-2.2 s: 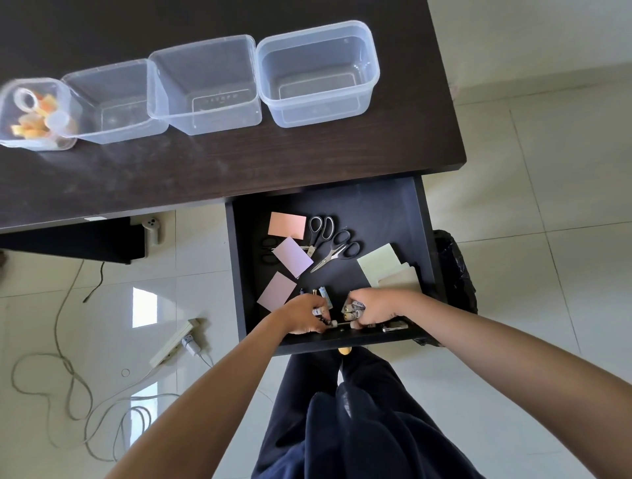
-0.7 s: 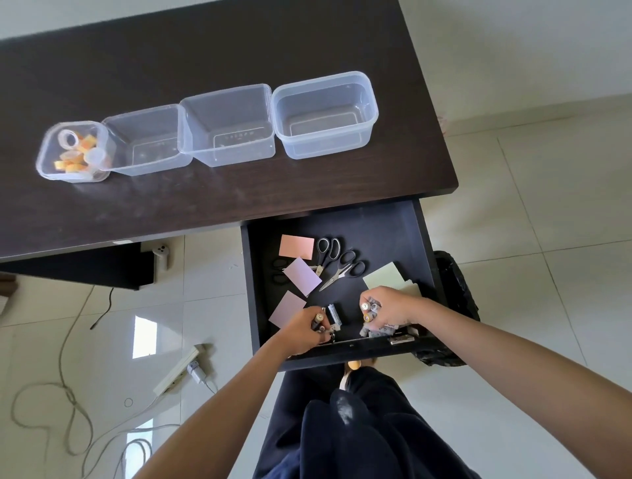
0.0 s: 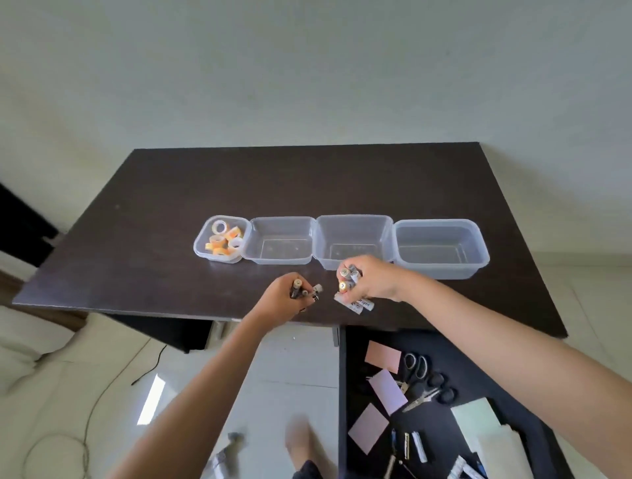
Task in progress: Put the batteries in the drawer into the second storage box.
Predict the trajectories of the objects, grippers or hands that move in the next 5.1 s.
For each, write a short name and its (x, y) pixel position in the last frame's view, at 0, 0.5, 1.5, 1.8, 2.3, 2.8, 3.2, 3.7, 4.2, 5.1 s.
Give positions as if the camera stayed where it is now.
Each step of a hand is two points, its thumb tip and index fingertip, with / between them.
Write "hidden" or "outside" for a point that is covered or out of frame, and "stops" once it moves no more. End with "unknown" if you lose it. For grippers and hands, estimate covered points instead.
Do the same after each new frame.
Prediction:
handful of dark batteries: (304, 289) (262, 230) hidden hidden hidden hidden hidden hidden hidden hidden
handful of white batteries: (352, 289) (280, 225) (277, 244) stops
small bunch of white batteries: (462, 469) (462, 469) (462, 469) (462, 469) (462, 469) (462, 469) (462, 469) (462, 469) (462, 469) (437, 469)
small bunch of mixed batteries: (413, 446) (413, 446) (413, 446) (413, 446) (413, 446) (413, 446) (413, 446) (413, 446) (413, 446) (425, 449)
pale yellow sticky note pad: (505, 454) (505, 454) (505, 454) (505, 454) (505, 454) (498, 451) (498, 453) (477, 403) stops
left hand: (310, 300)/(308, 295) (260, 237)/(262, 232) (345, 322)/(347, 307) (394, 419)/(392, 403) (393, 435)/(383, 416) (395, 434)/(387, 419) (397, 434)/(388, 419) (400, 447)/(394, 429) (400, 466)/(397, 447) (413, 468)/(417, 418)
right hand: (339, 302)/(345, 289) (279, 234)/(272, 226) (364, 328)/(358, 319) (460, 448)/(454, 437) (493, 447)/(470, 449) (510, 434)/(488, 424) (508, 466)/(496, 442) (481, 434)/(475, 428) (477, 476)/(456, 459) (450, 461)/(433, 433)

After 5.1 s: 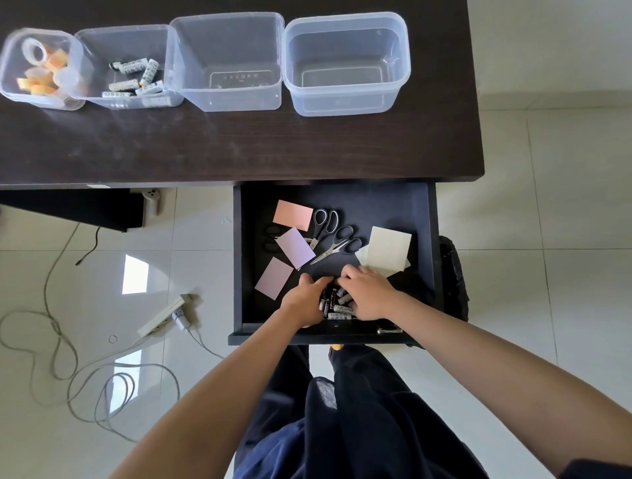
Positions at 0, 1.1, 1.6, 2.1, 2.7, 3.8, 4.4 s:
small bunch of white batteries: (340, 311) (336, 311) (332, 312) (329, 313) (323, 306) (320, 291) (213, 145)
small bunch of mixed batteries: (336, 296) (343, 306) (342, 306) (343, 304) (342, 302) (348, 296) (272, 140)
left hand: (320, 312)/(330, 272) (326, 317)/(327, 309) (326, 320)/(326, 315) (324, 321)/(325, 311) (321, 315)/(321, 304) (320, 302)/(317, 288) (218, 157)/(219, 145)
right hand: (353, 304)/(343, 283) (347, 316)/(341, 313) (345, 319)/(339, 315) (349, 317)/(341, 314) (349, 303)/(337, 288) (351, 301)/(359, 293) (262, 144)/(279, 142)

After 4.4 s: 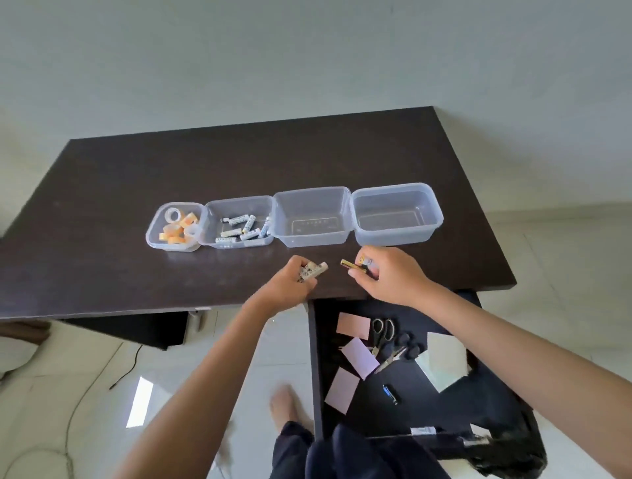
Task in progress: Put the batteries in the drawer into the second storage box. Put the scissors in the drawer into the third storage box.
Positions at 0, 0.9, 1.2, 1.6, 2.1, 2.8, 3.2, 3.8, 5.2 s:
small bunch of white batteries: (312, 271) (220, 215) (220, 215) hidden hidden hidden hidden hidden hidden
small bunch of mixed batteries: (357, 266) (242, 212) (242, 212) hidden hidden hidden hidden hidden hidden
black and blue battery: (390, 394) (390, 394) (390, 394) (390, 394) (387, 392) (382, 389) (290, 280) (221, 227) hidden
white and blue battery: (423, 431) (423, 431) (423, 431) (423, 431) (412, 424) (405, 412) (319, 296) (246, 221) hidden
left hand: (313, 278)/(312, 269) (225, 212)/(234, 202) (270, 262)/(279, 254) (364, 361)/(367, 351) (378, 389)/(387, 378) (381, 391)/(383, 383) (288, 286)/(291, 278) (225, 226)/(228, 220) (342, 355)/(338, 328)
right hand: (352, 269)/(362, 267) (243, 211)/(244, 208) (284, 250)/(282, 250) (395, 371)/(393, 367) (419, 425)/(412, 414) (412, 408)/(410, 409) (326, 297)/(325, 297) (251, 220)/(251, 226) (402, 351)/(389, 328)

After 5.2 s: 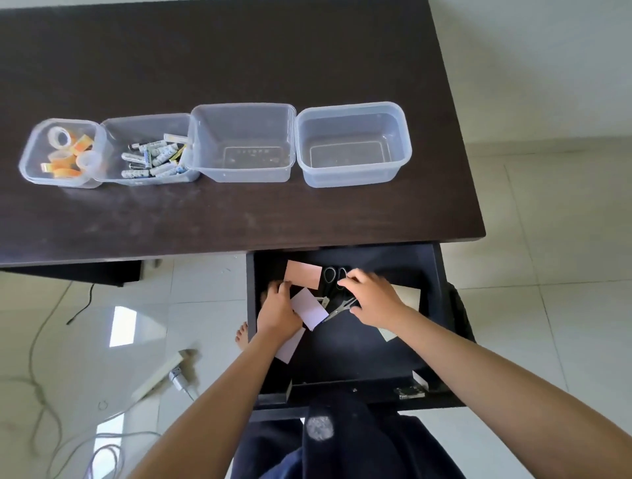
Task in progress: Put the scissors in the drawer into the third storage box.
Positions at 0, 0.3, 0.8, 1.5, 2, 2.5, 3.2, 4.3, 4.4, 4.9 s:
black-handled scissors: (281, 299) (279, 304) (287, 308) (301, 311) (300, 299) (243, 209) (247, 153) (232, 157) stops
black and grey scissors: (333, 278) (333, 278) (335, 280) (340, 284) (349, 295) (311, 220) (276, 135) (257, 162) (256, 162) (252, 158)
black-handled scissors: (345, 305) (345, 304) (351, 300) (356, 301) (355, 304) (308, 232) (267, 145) (262, 158) stops
left hand: (290, 312)/(288, 283) (285, 318)/(288, 291) (300, 325)/(294, 295) (305, 326)/(288, 297) (300, 321)/(281, 292) (244, 233)/(222, 196) (226, 156)/(224, 109) (217, 174)/(206, 110) stops
right hand: (353, 307)/(342, 282) (355, 311)/(341, 281) (362, 313)/(334, 273) (365, 317)/(346, 279) (369, 319)/(359, 278) (310, 251)/(315, 194) (253, 161)/(266, 110) (247, 159)/(252, 139) (246, 166)/(254, 145) (270, 160)/(269, 167)

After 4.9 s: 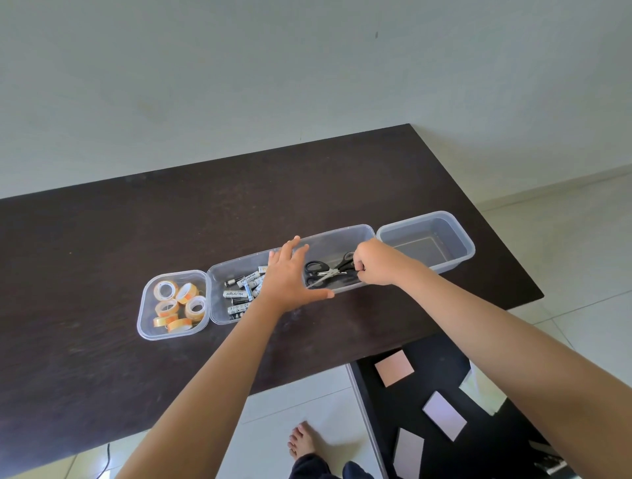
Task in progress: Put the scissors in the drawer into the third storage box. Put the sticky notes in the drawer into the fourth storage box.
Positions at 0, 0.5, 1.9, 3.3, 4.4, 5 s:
pale yellow sticky note pad: hidden hidden (482, 371) (491, 412) (452, 409) (447, 423)
left hand: (333, 292)/(306, 242) (334, 292)/(307, 243) (450, 448)/(421, 421) (481, 424)/(473, 418) (453, 423)/(434, 387) (446, 436)/(435, 406)
right hand: (367, 271)/(366, 277) (374, 269)/(363, 274) (492, 386)/(476, 350) (493, 394)/(483, 389) (495, 411)/(498, 382) (487, 411)/(486, 376)

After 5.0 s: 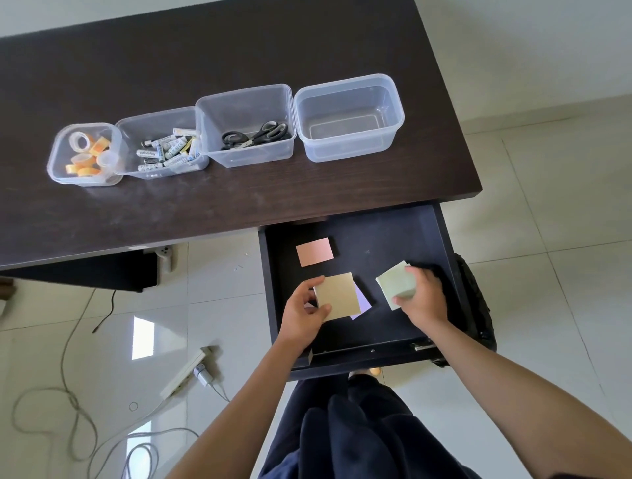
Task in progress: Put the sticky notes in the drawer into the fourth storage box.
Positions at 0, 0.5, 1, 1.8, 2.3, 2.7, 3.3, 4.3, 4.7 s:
pale yellow sticky note pad: (336, 296) (337, 300) (341, 298) (351, 287) (352, 287) (350, 285) (343, 288) (348, 287) (349, 280)
light green sticky note pad: (397, 283) (395, 284) (388, 279) (353, 282) (355, 283) (350, 282) (343, 286) (344, 286) (349, 277)
light green sticky note pad: (409, 284) (409, 284) (409, 284) (409, 284) (409, 284) (409, 284) (399, 288) (365, 289) (356, 289)
left hand: (330, 306)/(324, 279) (332, 310)/(324, 283) (336, 307)/(328, 278) (342, 288)/(330, 258) (343, 291)/(343, 262) (336, 290)/(336, 266) (330, 294)/(329, 271) (338, 294)/(333, 264) (336, 285)/(328, 254)
right hand: (394, 300)/(406, 271) (394, 303)/(402, 277) (397, 277)/(400, 261) (362, 281)/(367, 260) (362, 283)/(367, 260) (393, 278)/(401, 261) (398, 296)/(401, 279) (371, 284)/(374, 257) (365, 290)/(365, 258)

